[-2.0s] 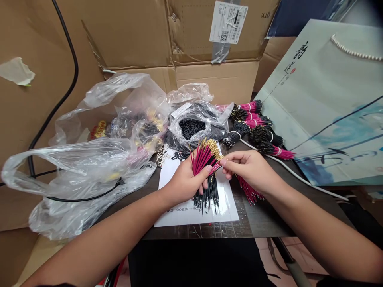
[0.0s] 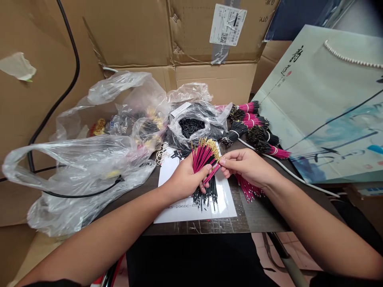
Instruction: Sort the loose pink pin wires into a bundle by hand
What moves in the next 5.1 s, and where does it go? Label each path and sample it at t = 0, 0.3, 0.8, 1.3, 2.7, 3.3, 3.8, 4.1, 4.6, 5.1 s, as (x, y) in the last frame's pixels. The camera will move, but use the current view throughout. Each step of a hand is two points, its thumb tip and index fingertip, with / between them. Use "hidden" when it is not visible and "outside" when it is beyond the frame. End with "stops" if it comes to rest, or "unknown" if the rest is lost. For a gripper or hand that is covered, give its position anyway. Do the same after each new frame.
bundle of pink and black pin wires: (203, 157) (204, 158) (202, 156) (202, 154) (195, 146) (193, 156) (193, 158) (194, 159) (192, 158) (189, 156)
small bunch of pink pin wires: (212, 173) (210, 174) (241, 176) (251, 175) hidden hidden hidden hidden hidden hidden
left hand: (214, 165)/(210, 158) (214, 166)/(211, 156) (210, 165)/(208, 158) (211, 162)/(207, 156) (212, 155)/(206, 159) (209, 164)/(205, 164) (209, 167)/(204, 166) (209, 169)/(204, 166) (207, 167)/(201, 166) (204, 164)/(199, 167)
right hand: (218, 162)/(219, 165) (217, 164)/(218, 168) (242, 161)/(246, 166) (248, 163)/(262, 166) (219, 146)/(215, 153) (214, 161)/(215, 168) (212, 165)/(213, 172) (210, 166)/(212, 172) (212, 163)/(215, 170) (216, 160)/(218, 165)

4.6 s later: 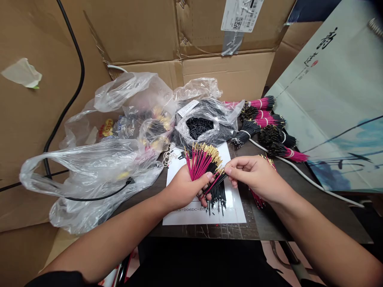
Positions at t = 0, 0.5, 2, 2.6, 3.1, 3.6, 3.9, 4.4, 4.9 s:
bundle of pink and black pin wires: (201, 162) (198, 161) (190, 155) (194, 160) (195, 162) (196, 162) (200, 165) (201, 165) (203, 169)
single pink pin wire: (213, 184) (215, 180) (209, 166) (217, 173) (219, 177) (219, 177) (216, 178) (276, 181) hidden
left hand: (218, 173)/(211, 170) (214, 170)/(208, 172) (209, 164)/(201, 168) (213, 170)/(206, 177) (215, 174)/(207, 177) (215, 175)/(210, 182) (217, 176)/(211, 179) (218, 177)/(212, 182) (220, 184)/(217, 194)

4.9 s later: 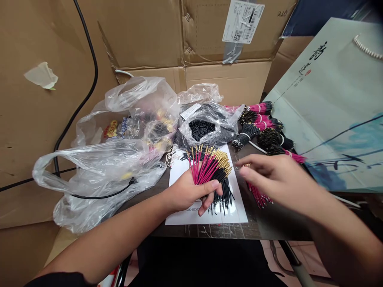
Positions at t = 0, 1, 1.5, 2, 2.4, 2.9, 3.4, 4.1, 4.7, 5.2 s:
bundle of pink and black pin wires: (207, 167) (203, 162) (205, 162) (202, 160) (202, 161) (203, 161) (203, 162) (195, 153) (198, 157) (202, 160)
small bunch of black pin wires: hidden (216, 176) (216, 180) (214, 181) (214, 180) (216, 178) (215, 179) (215, 188) hidden hidden
left hand: (224, 181)/(220, 192) (221, 173)/(214, 181) (221, 173)/(217, 182) (221, 171)/(216, 175) (219, 172)/(212, 169) (216, 170)/(210, 167) (216, 170)/(210, 166) (210, 160)/(203, 158) (218, 167)/(212, 169) (220, 169)/(212, 170)
right hand: (238, 169)/(240, 170) (222, 166)/(218, 170) (219, 171)/(221, 178) (219, 172)/(218, 173) (219, 173)/(216, 168) (219, 173)/(218, 174) (218, 172)/(221, 178) (215, 180)/(221, 182) (221, 164)/(218, 165) (225, 164)/(226, 169)

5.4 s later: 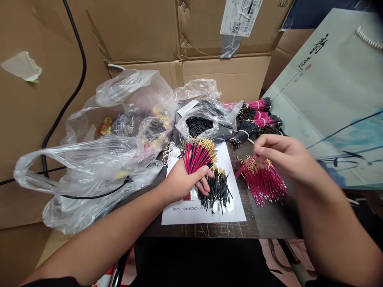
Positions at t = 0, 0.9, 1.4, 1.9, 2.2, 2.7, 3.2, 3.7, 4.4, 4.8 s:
small bunch of black pin wires: hidden (214, 175) (212, 175) (209, 179) (208, 180) (209, 178) (211, 176) (213, 174) (214, 171) (218, 168)
left hand: (215, 166)/(209, 171) (221, 174)/(219, 171) (218, 171)/(215, 170) (216, 169)/(217, 175) (217, 170)/(215, 170) (217, 170)/(214, 173) (218, 170)/(211, 165) (217, 170)/(210, 164) (214, 167)/(211, 169) (214, 168)/(210, 167)
right hand: (252, 151)/(257, 160) (217, 170)/(220, 177) (218, 170)/(218, 174) (217, 168)/(218, 173) (216, 167)/(217, 175) (216, 166)/(217, 169) (217, 164)/(218, 171) (217, 163)/(220, 168) (223, 158)/(225, 162) (229, 156)/(230, 159)

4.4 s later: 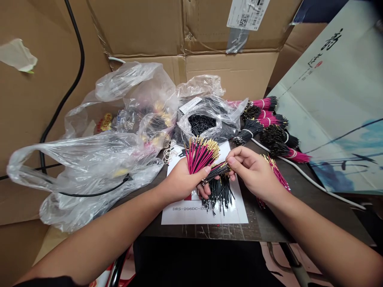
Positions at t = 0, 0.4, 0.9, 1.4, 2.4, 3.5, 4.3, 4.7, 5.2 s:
bundle of pink and black pin wires: (200, 156) (200, 156) (201, 156) (191, 149) (200, 158) (201, 157) (201, 157) (195, 150) (195, 152)
small bunch of black pin wires: (217, 171) (221, 168) (234, 161) (219, 186) hidden hidden hidden hidden hidden
single pink pin wire: hidden hidden hidden (209, 157) (220, 164) hidden hidden hidden hidden
small bunch of black pin wires: hidden hidden hidden hidden (213, 173) (214, 174) (218, 181) (237, 199) (236, 196)
left hand: (218, 167)/(214, 169) (217, 168)/(212, 167) (217, 167)/(213, 168) (210, 158)/(203, 156) (220, 168)/(214, 165) (220, 169)/(213, 167) (219, 169)/(214, 170) (210, 161)/(208, 162) (201, 161)/(202, 156)
right hand: (227, 158)/(228, 162) (233, 156)/(234, 159) (246, 147)/(246, 150) (215, 173)/(221, 176) (228, 158)/(228, 161) (243, 160)/(240, 158) (228, 172)/(229, 175) (237, 187)/(245, 192) (232, 177)/(229, 175)

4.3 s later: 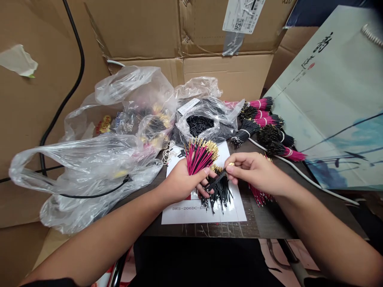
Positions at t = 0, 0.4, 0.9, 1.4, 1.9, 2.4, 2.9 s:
bundle of pink and black pin wires: (199, 157) (193, 151) (194, 152) (196, 153) (195, 150) (206, 162) (206, 162)
small bunch of black pin wires: (216, 180) (235, 198) (234, 195) hidden hidden hidden hidden
left hand: (217, 168)/(213, 170) (208, 160)/(206, 162) (200, 161)/(200, 156) (201, 163)/(202, 157) (206, 159)/(204, 161) (218, 176)/(217, 193) (218, 176)/(218, 189)
right hand: (226, 171)/(227, 174) (235, 185)/(243, 191) (230, 177)/(227, 174) (230, 180)/(224, 176) (226, 178)/(219, 171) (222, 170)/(221, 174) (227, 168)/(227, 171)

